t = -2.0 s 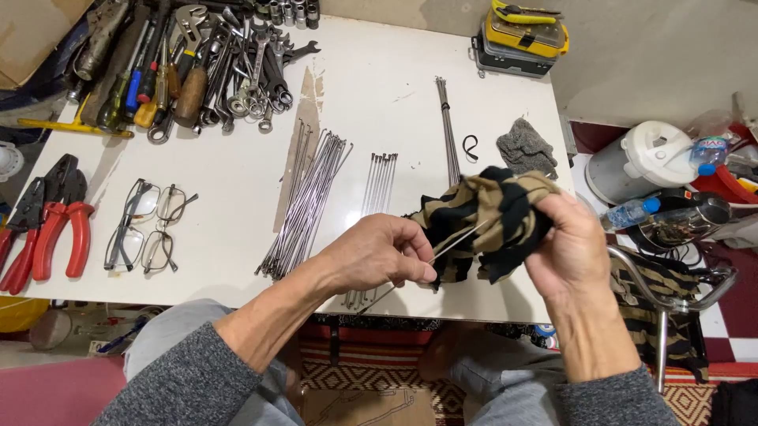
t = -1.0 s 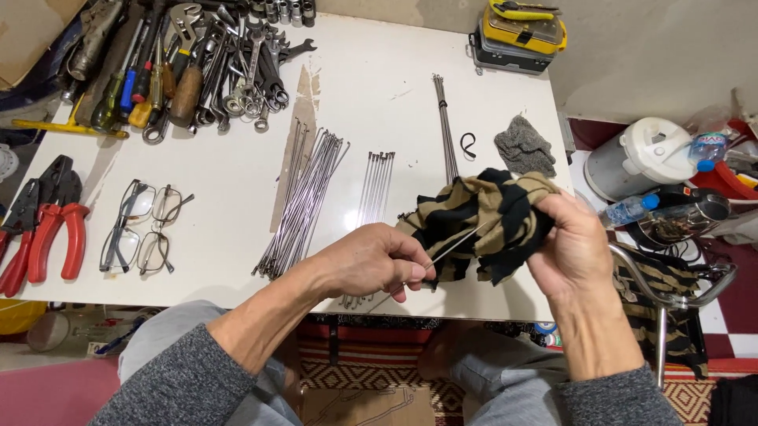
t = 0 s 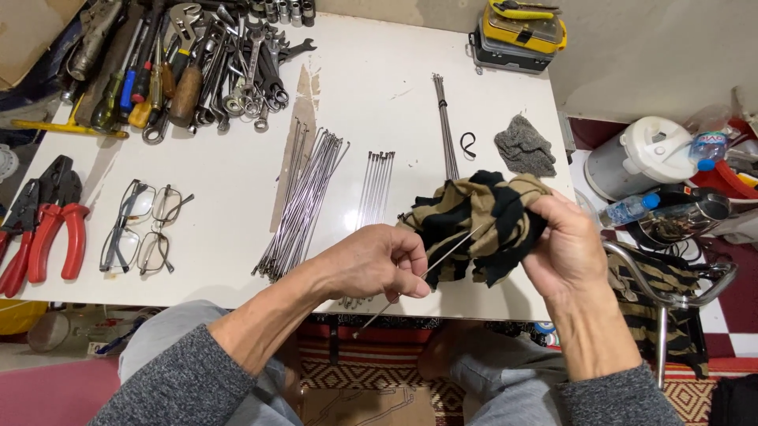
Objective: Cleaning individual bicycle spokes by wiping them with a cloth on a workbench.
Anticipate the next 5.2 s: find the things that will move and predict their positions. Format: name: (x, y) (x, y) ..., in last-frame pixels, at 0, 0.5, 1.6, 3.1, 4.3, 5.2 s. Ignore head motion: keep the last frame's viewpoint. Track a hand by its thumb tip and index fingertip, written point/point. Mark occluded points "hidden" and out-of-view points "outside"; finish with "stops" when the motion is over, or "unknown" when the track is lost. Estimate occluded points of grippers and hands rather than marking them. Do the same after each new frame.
black and tan striped cloth: (480, 225) (456, 252) (471, 234) (449, 282) (493, 220) (494, 221)
silver bicycle spoke: (436, 263) (455, 234) (447, 247) (467, 311) (451, 243) (453, 254)
left hand: (426, 297)/(421, 282) (435, 261)/(442, 267) (433, 279)/(432, 267) (440, 226)/(442, 224) (428, 264)/(432, 273) (430, 271)/(436, 277)
right hand: (521, 198)/(519, 179) (462, 241)/(460, 228) (496, 204)/(496, 200) (458, 270)/(442, 266) (538, 181)/(539, 182) (545, 180)/(545, 178)

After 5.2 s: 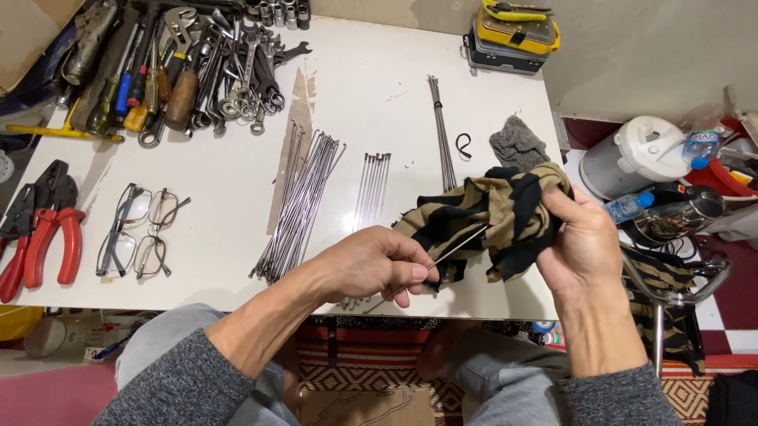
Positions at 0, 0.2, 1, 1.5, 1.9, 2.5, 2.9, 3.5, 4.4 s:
black and tan striped cloth: (488, 221) (485, 222) (482, 224) (486, 224) (484, 223) (482, 224) (481, 223) (475, 232) (448, 244)
silver bicycle spoke: (448, 254) (447, 254) (445, 260) (443, 270) (443, 270) (442, 265) (436, 271) (424, 254) (357, 229)
left hand: (425, 271)/(431, 277) (425, 281)/(427, 278) (422, 281)/(430, 287) (425, 296)/(428, 298) (423, 298)/(416, 299) (430, 299)/(413, 289) (428, 294)/(437, 301) (417, 288)/(402, 279) (361, 254)/(343, 247)
right hand: (537, 180)/(537, 178) (529, 187)/(532, 188) (518, 188)/(522, 189) (535, 189)/(536, 185) (538, 199)/(530, 179) (536, 199)/(527, 180) (533, 200)/(521, 177) (508, 201)/(509, 190) (482, 228)/(469, 207)

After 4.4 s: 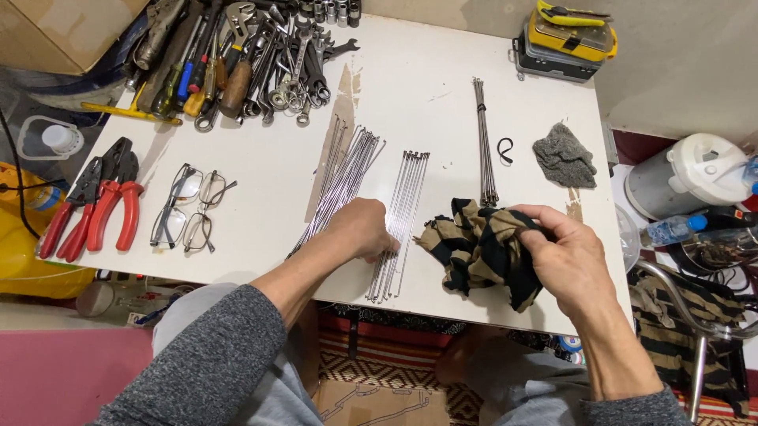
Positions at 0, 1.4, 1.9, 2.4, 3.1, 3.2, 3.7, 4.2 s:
black and tan striped cloth: (486, 247) (493, 235) (484, 234) (500, 231) (484, 237) (470, 246) (524, 220) (485, 249)
silver bicycle spoke: hidden (328, 196) (480, 211) (494, 226) (494, 219) (492, 216) (479, 255) (496, 225)
left hand: (394, 250)/(376, 241) (337, 198)/(340, 203) (460, 244)/(467, 244) (466, 255)/(471, 253) (462, 253)/(462, 244) (458, 250)/(460, 240) (464, 274)/(463, 269) (467, 256)/(470, 257)
right hand: (523, 235)/(510, 212) (554, 200)/(547, 200) (512, 206)/(495, 197) (531, 201)/(525, 195) (499, 208)/(501, 204) (461, 234)/(467, 228) (587, 178)/(588, 181) (485, 232)/(492, 225)

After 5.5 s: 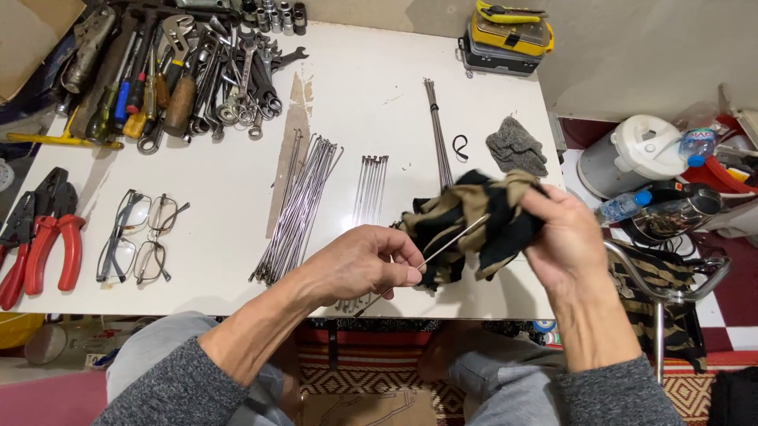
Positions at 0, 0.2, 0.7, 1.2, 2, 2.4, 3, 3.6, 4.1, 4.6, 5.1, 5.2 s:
black and tan striped cloth: (474, 222) (482, 219) (441, 248) (481, 219) (451, 231) (442, 233) (466, 222) (479, 220) (485, 223) stops
silver bicycle spoke: (436, 253) (436, 259) (448, 230) (439, 256) (437, 224) (433, 229) (433, 234) (433, 232) (426, 235) (433, 241) (429, 225) (429, 234)
left hand: (417, 280)/(420, 273) (422, 278)/(425, 272) (422, 262)/(428, 261) (417, 273)/(432, 272) (414, 244)/(426, 243) (413, 247)/(427, 250) (408, 251)/(422, 252) (405, 250)/(411, 254) (405, 250)/(408, 253) (410, 254)/(419, 260) (409, 243)/(414, 241) (410, 249)/(415, 248)
right hand: (510, 187)/(518, 184) (526, 181)/(534, 181) (441, 238)/(450, 232) (527, 184)/(536, 184) (489, 219)/(464, 194) (459, 239)/(443, 213) (534, 203)/(511, 174) (526, 202)/(539, 170) (528, 199)/(534, 179) (528, 202)/(540, 175) (536, 201)/(550, 173) (538, 195)/(552, 170)

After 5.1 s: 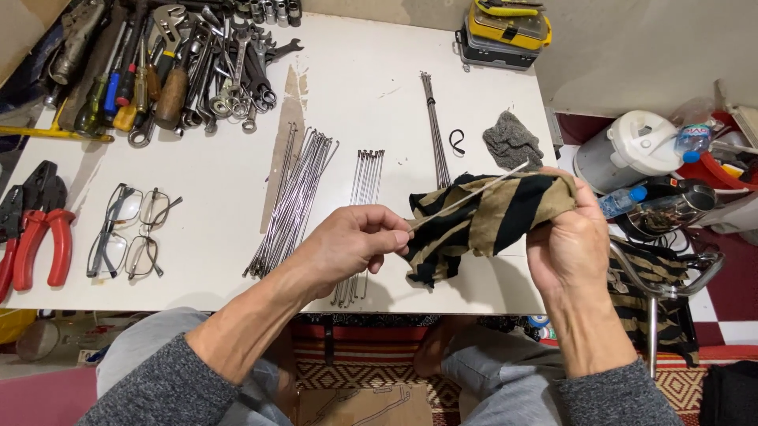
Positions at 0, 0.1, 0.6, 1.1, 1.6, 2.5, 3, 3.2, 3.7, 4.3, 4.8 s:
black and tan striped cloth: (486, 219) (485, 217) (491, 226) (491, 227) (466, 232) (467, 228) (453, 242) (455, 241) (431, 220) (465, 229) (466, 222)
silver bicycle spoke: (426, 220) (426, 229) (423, 233) (426, 234) (442, 226) (450, 223) (468, 209) (482, 200) (440, 259) (450, 202) (459, 229)
left hand: (406, 238)/(410, 236) (407, 245)/(412, 243) (403, 247)/(409, 247) (405, 250)/(410, 248) (415, 252)/(418, 247) (420, 248)/(428, 250) (424, 240)/(434, 248) (427, 231)/(430, 225) (451, 247)/(438, 263) (442, 256)/(440, 250) (429, 272)/(436, 268)
right hand: (534, 196)/(549, 168) (536, 191)/(551, 165) (542, 202)/(543, 176) (545, 200)/(551, 178) (496, 210)/(501, 194) (488, 211)/(490, 203) (464, 230)/(459, 202) (472, 221)/(473, 197) (448, 236)/(437, 226) (472, 211)/(476, 197) (499, 198)/(497, 194)

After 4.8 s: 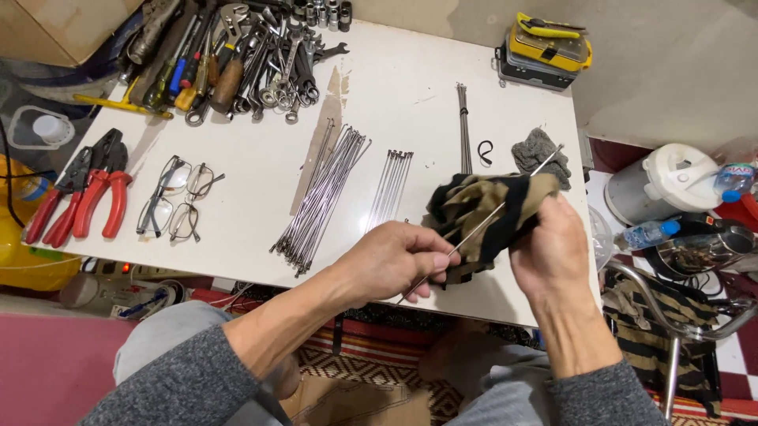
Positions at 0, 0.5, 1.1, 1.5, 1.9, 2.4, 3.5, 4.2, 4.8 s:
black and tan striped cloth: (488, 220) (492, 230) (486, 209) (486, 210) (488, 205) (485, 201) (486, 190) (453, 183) (443, 211)
silver bicycle spoke: (480, 225) (473, 237) (456, 239) (452, 251) (454, 245) (458, 241) (454, 236) (452, 191) (444, 194)
left hand: (447, 261)/(454, 261) (439, 275)/(440, 269) (434, 266)/(442, 272) (437, 275)/(435, 282) (439, 275)/(425, 268) (446, 275)/(434, 273) (446, 259)/(446, 266) (432, 227)/(444, 229) (430, 238)/(423, 229)
right hand: (522, 200)/(520, 196) (526, 212)/(518, 209) (523, 195)/(521, 180) (534, 189)/(535, 178) (536, 176)/(534, 166) (525, 168)/(523, 162) (519, 164)/(521, 148) (472, 164)/(479, 171) (450, 208)/(448, 201)

